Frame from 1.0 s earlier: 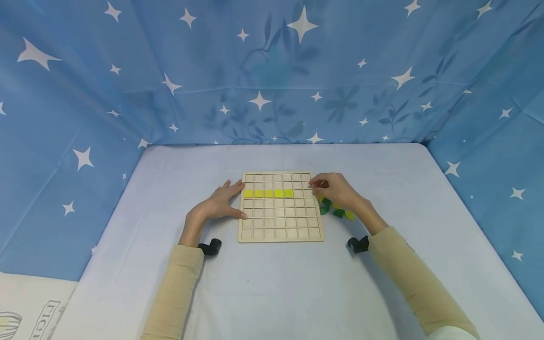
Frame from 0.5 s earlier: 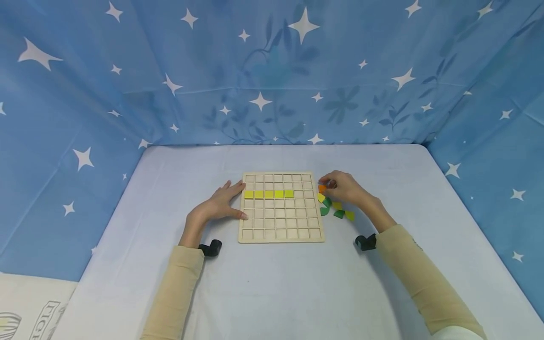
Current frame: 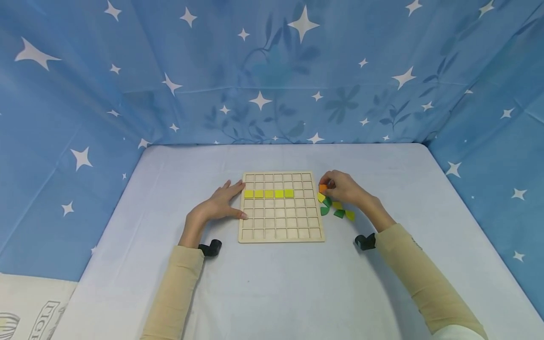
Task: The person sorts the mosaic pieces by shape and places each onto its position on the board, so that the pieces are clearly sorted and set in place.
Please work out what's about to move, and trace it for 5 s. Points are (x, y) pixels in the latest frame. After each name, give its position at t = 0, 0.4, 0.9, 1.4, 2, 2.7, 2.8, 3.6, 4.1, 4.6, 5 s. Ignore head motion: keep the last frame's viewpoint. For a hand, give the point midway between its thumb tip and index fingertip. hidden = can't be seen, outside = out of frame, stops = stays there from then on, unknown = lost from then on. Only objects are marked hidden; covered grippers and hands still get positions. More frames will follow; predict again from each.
orange square tile: (323, 188) (323, 188) (320, 185) (313, 188) (302, 192) stops
right hand: (326, 189) (327, 184) (325, 185) (319, 187) (306, 191) (304, 194) (305, 193) (331, 201) (331, 205) stops

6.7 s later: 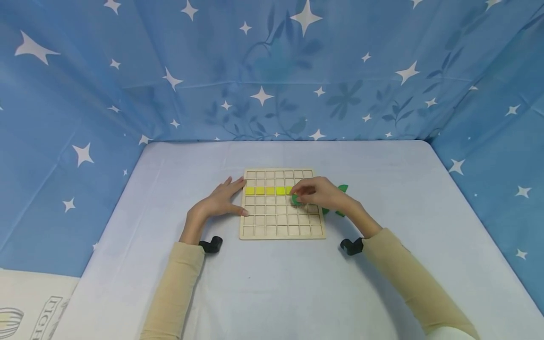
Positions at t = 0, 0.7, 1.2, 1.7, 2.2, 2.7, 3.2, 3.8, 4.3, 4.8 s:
green quarter-circle tile: (294, 200) (266, 197) (252, 199) stops
right hand: (299, 197) (268, 193) (253, 197) (252, 198) (251, 200) (273, 195) (314, 183) (349, 181) (348, 191) (350, 191)

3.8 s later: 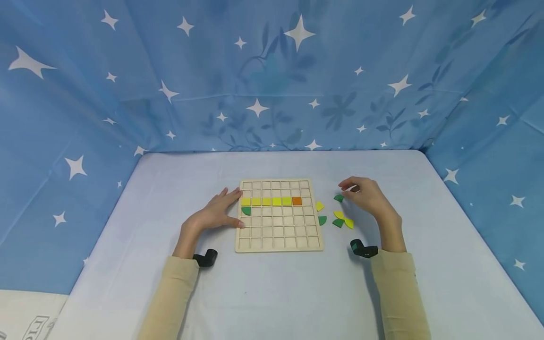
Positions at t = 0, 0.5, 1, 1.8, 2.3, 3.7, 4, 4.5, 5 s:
green quarter-circle tile: (339, 197) (340, 197) (343, 197) (331, 187) (319, 189) (261, 208) (256, 208) stops
right hand: (345, 190) (344, 200) (346, 200) (332, 190) (323, 190) (262, 204) (258, 204) (260, 207) (258, 210)

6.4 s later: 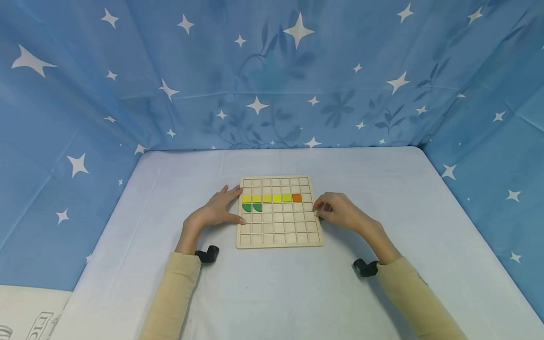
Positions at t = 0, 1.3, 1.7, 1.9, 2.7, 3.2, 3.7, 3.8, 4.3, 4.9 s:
green quarter-circle tile: (321, 216) (320, 209) (309, 203) (298, 198) (272, 203) (266, 207) stops
right hand: (320, 213) (323, 211) (311, 205) (300, 198) (274, 202) (270, 207) (269, 206) (269, 206) (277, 205) (306, 206)

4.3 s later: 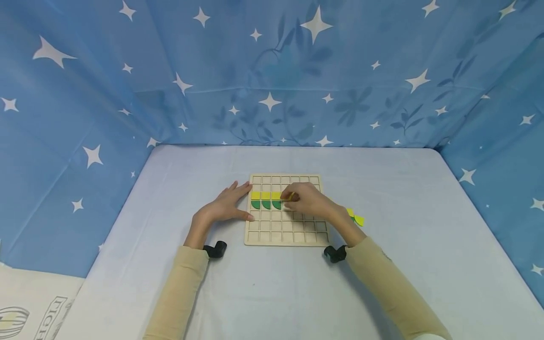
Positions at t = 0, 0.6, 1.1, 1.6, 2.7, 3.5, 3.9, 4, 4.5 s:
green quarter-circle tile: hidden hidden hidden (350, 221) (344, 211) (311, 206) (295, 203) (292, 203) (287, 204)
right hand: (287, 203) (316, 206) (340, 213) (354, 222) (345, 215) (312, 201) (297, 199) (294, 199) (289, 202)

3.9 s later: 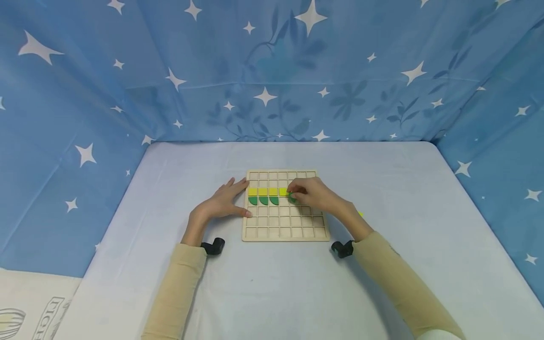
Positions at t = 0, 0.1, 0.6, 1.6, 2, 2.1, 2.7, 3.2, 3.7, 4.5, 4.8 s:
right hand: (294, 195) (291, 195) (286, 198) (286, 201) (295, 197) (299, 196) (324, 194) (331, 197) stops

